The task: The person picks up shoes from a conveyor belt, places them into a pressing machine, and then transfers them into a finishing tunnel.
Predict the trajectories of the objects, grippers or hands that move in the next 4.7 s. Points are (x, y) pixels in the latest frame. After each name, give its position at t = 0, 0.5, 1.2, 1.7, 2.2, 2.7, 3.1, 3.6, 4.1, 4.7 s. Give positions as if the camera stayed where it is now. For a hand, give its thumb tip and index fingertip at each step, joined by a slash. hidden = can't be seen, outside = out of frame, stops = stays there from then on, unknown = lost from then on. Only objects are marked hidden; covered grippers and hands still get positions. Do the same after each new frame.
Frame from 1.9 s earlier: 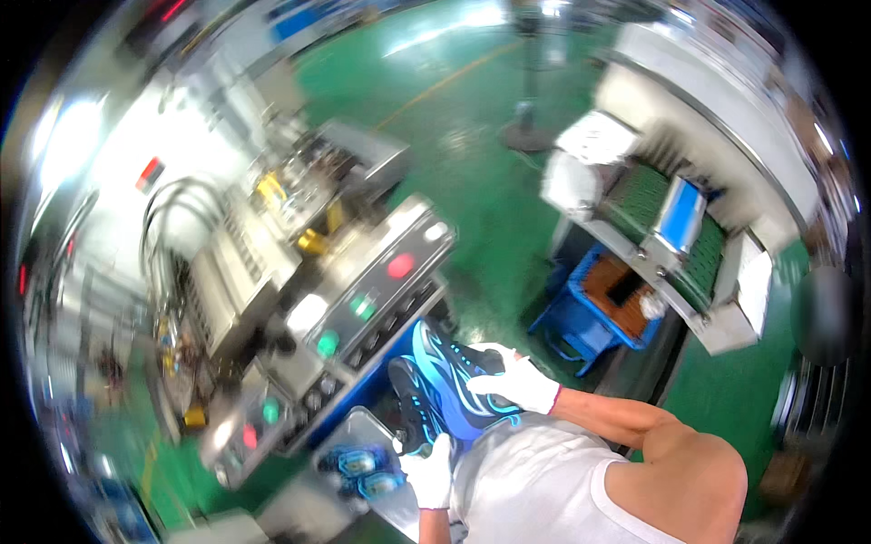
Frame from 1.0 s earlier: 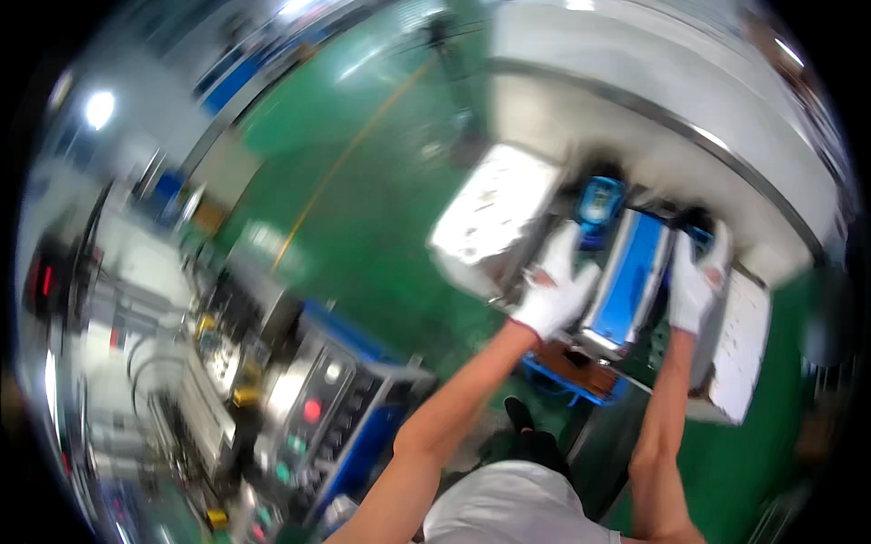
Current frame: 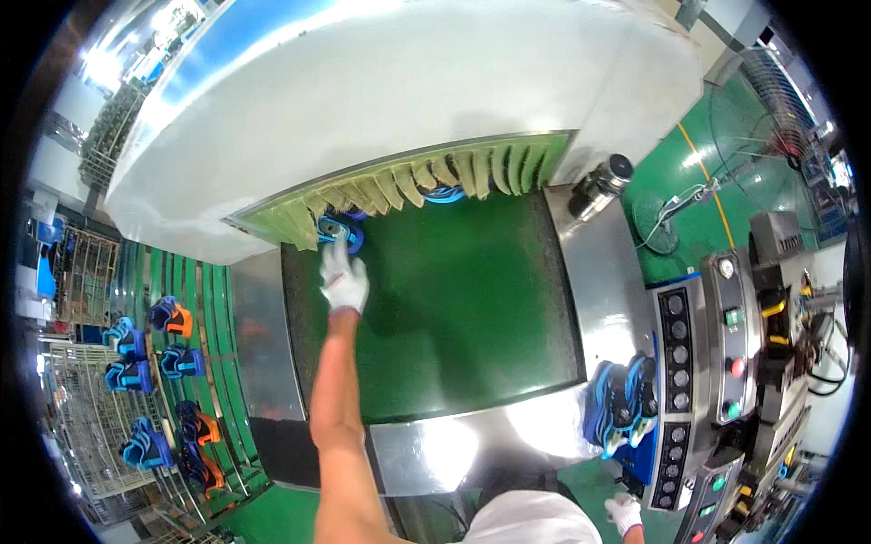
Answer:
black and blue sneaker: (339, 233) (345, 262) (712, 496) outside outside (762, 459) (755, 458) (768, 465) stops
black and blue sneaker: hidden hidden (766, 459) (766, 459) (756, 454) (715, 475) (570, 420) (582, 414) stops
black and blue sneaker: (442, 193) (442, 193) (442, 193) (442, 193) (442, 193) (442, 193) (442, 193) (442, 193) (437, 204) (498, 337)
left hand: (355, 264)/(335, 241) (331, 260)/(327, 252) (700, 488)/(729, 470) (755, 471)/(764, 451) (759, 455)/(761, 440) (696, 482)/(707, 449) (565, 424)/(536, 397) (555, 424)/(548, 391) (449, 197)/(437, 176) (492, 353)/(479, 328)
right hand: (609, 503)/(617, 495) (629, 484)/(634, 478) (668, 488)/(672, 470) outside/(677, 543) outside (759, 446)/(755, 448) (758, 447)/(755, 448) (670, 467)/(702, 450) (620, 540)/(633, 536) (627, 462)/(644, 437)

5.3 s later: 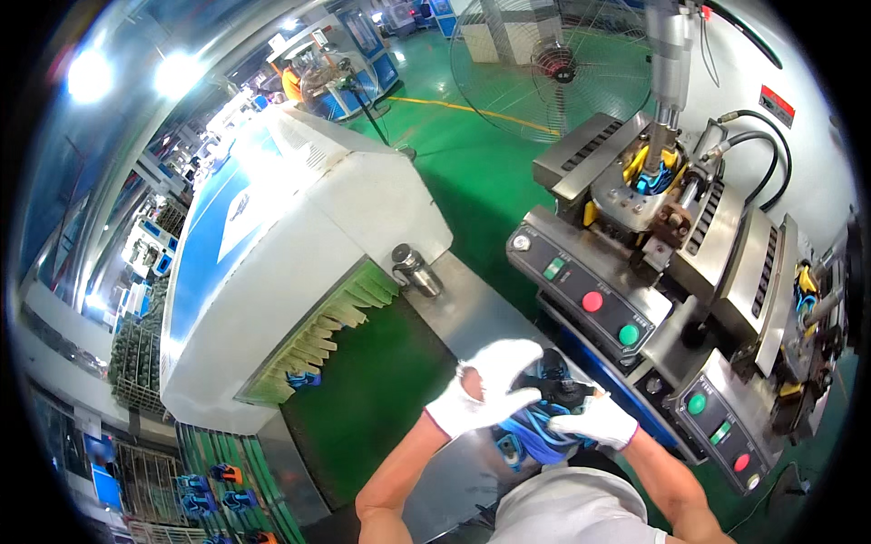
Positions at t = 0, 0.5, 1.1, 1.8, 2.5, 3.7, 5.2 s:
black and blue sneaker: (544, 415) (707, 351) (710, 350) (683, 244) (653, 201) (614, 199) hidden
black and blue sneaker: (655, 177) (655, 177) (648, 188) (599, 204) (459, 441) (465, 441) hidden
left hand: (528, 396)/(532, 355) (599, 319)/(593, 286) (639, 207)/(631, 178) (576, 234)/(553, 196) (475, 457)/(443, 461) (483, 463)/(464, 447) unknown
right hand: (553, 428)/(548, 395) (728, 394)/(687, 356) (711, 402)/(706, 372) (688, 276)/(685, 270) (641, 197)/(640, 196) (510, 441)/(525, 416) unknown

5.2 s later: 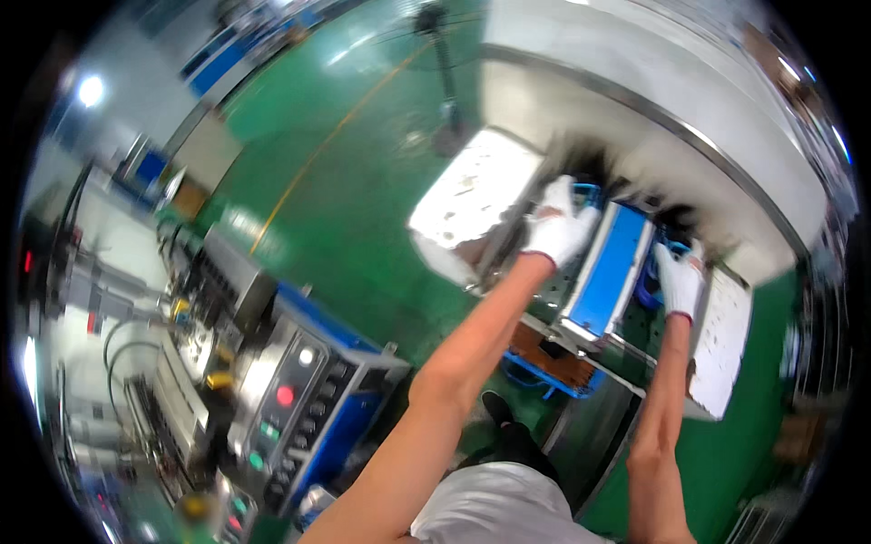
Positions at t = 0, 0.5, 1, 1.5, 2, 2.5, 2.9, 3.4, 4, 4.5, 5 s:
black and blue sneaker: (193, 315) (193, 315) (193, 315) (193, 315) (193, 315) (193, 315) (221, 302) (211, 386) outside outside outside
black and blue sneaker: (667, 265) hidden hidden hidden hidden (686, 237) (686, 237) hidden hidden hidden hidden
black and blue sneaker: (578, 207) hidden hidden hidden hidden (595, 181) (595, 181) (595, 181) hidden hidden hidden
black and blue sneaker: outside outside outside outside outside (264, 426) (319, 376) (204, 321) (237, 267) (180, 305) (180, 305)
left hand: (590, 209)/(566, 179) outside outside outside outside (205, 409)/(191, 397) (238, 303)/(216, 310) (222, 418)/(211, 410) outside (365, 531)/(364, 538) outside
right hand: (663, 248)/(693, 242) (402, 428)/(391, 413) (389, 456)/(378, 440) (348, 500)/(338, 487) outside (297, 435)/(296, 418) (357, 409)/(368, 374) (228, 315)/(243, 304) (237, 268)/(241, 260) (319, 421)/(280, 404) (409, 379)/(402, 349)

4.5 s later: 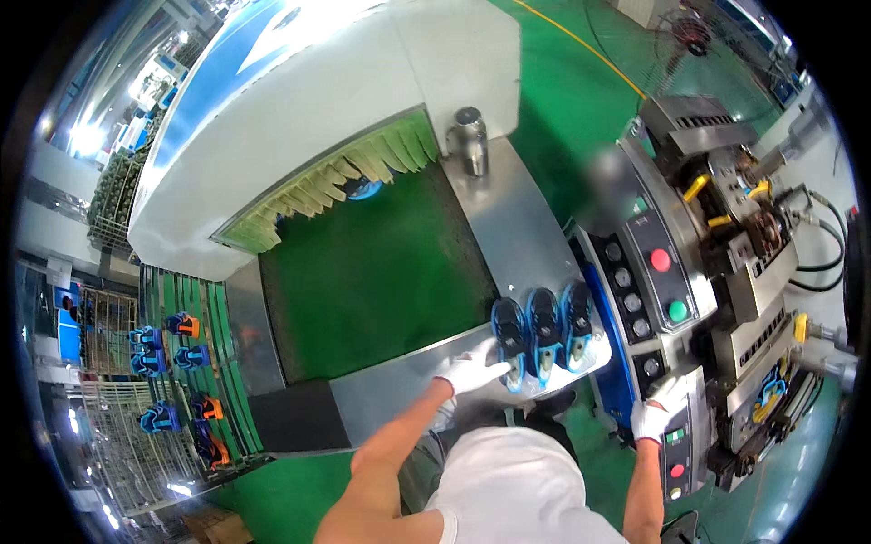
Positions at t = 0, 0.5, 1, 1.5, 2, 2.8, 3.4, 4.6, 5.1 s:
black and blue sneaker: hidden hidden hidden (753, 190) (753, 190) (717, 192) (628, 202) (457, 344) (442, 347)
black and blue sneaker: (361, 189) (360, 190) (392, 220) (480, 366) (677, 374) (728, 376) (739, 186) (711, 188) (711, 188)
left hand: (504, 366)/(486, 335) (360, 177)/(351, 167) (397, 225)/(380, 209) (472, 385)/(478, 359) (681, 247)/(699, 227) (717, 196)/(720, 175) (581, 224)/(580, 188) (478, 360)/(443, 355) (457, 366)/(445, 359)
right hand: (639, 404)/(676, 378) (606, 497)/(625, 498) (584, 458)/(608, 457) (482, 389)/(495, 352) (677, 412)/(674, 375) (718, 409)/(720, 387) (735, 184)/(736, 185) (697, 216)/(718, 195) (536, 354)/(555, 306)

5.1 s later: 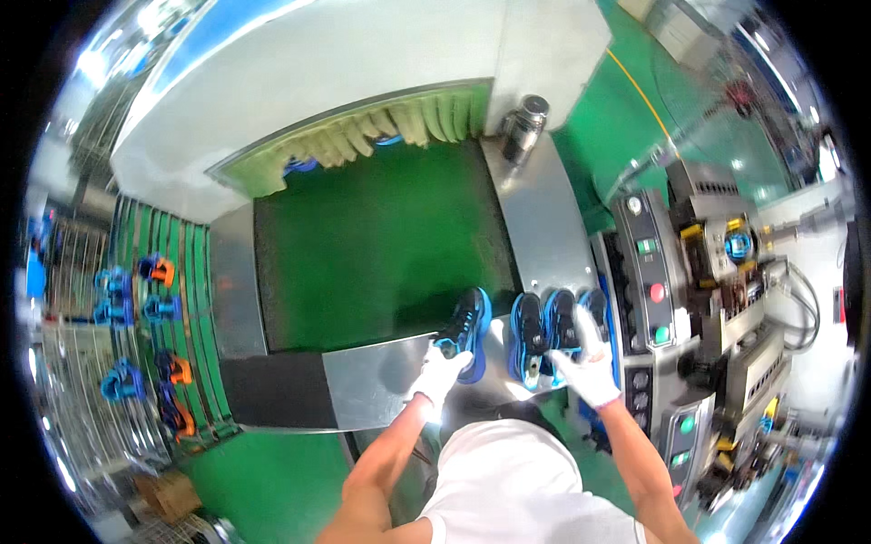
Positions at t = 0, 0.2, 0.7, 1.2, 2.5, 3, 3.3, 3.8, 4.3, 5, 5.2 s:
black and blue sneaker: (527, 337) (527, 328) (597, 448) outside hidden hidden hidden hidden outside hidden hidden
black and blue sneaker: (465, 333) (446, 338) (600, 403) outside hidden hidden hidden hidden outside stops
black and blue sneaker: (766, 424) (766, 424) (766, 424) (766, 424) (766, 424) (766, 424) (766, 424) (766, 424) (766, 424) (735, 406) (742, 417)
black and blue sneaker: (301, 166) (301, 166) (301, 166) (301, 166) (301, 166) (301, 166) (298, 167) (419, 274) (660, 456) (663, 523) (673, 507)
left hand: (473, 354)/(457, 345) (444, 360)/(429, 356) (545, 409)/(540, 397) outside (418, 295)/(408, 276) (298, 175)/(288, 162) (283, 170)/(278, 172) (403, 282)/(405, 270) (693, 438)/(724, 421) (726, 411)/(737, 387) (744, 408)/(745, 392)
right hand: (559, 355)/(585, 311) (517, 348)/(540, 325) (585, 453)/(600, 449) outside (576, 427)/(590, 412) (597, 462)/(603, 461) (592, 459)/(595, 465) (548, 401)/(568, 378) (650, 457)/(656, 440) (638, 531)/(642, 526) (650, 516)/(655, 513)

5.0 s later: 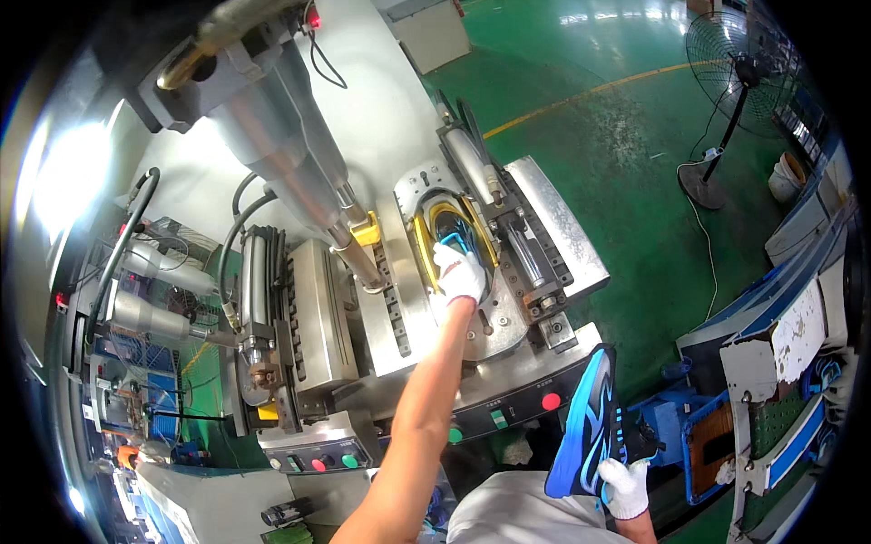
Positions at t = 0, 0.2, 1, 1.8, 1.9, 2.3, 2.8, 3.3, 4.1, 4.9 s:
black and blue sneaker: (457, 245) (453, 254) outside (412, 535) stops
black and blue sneaker: (254, 351) (254, 351) (254, 351) (254, 351) (254, 351) (254, 351) (254, 351) (254, 351) (282, 333) outside
black and blue sneaker: (596, 428) (584, 394) (485, 221) (481, 208) stops
black and blue sneaker: outside outside outside outside outside outside outside (344, 533) (418, 419) (320, 312)
left hand: (471, 253)/(436, 246) (441, 257)/(427, 251) outside outside outside outside outside (322, 531)/(301, 512) (293, 327)/(277, 314) outside
right hand: (600, 466)/(614, 427) (593, 428)/(594, 412) (461, 236)/(476, 230) (470, 443)/(452, 411) (451, 467)/(444, 435) (427, 482)/(416, 460) (401, 513)/(387, 484) (373, 539)/(367, 512) (444, 449)/(444, 424) (311, 300)/(312, 295)

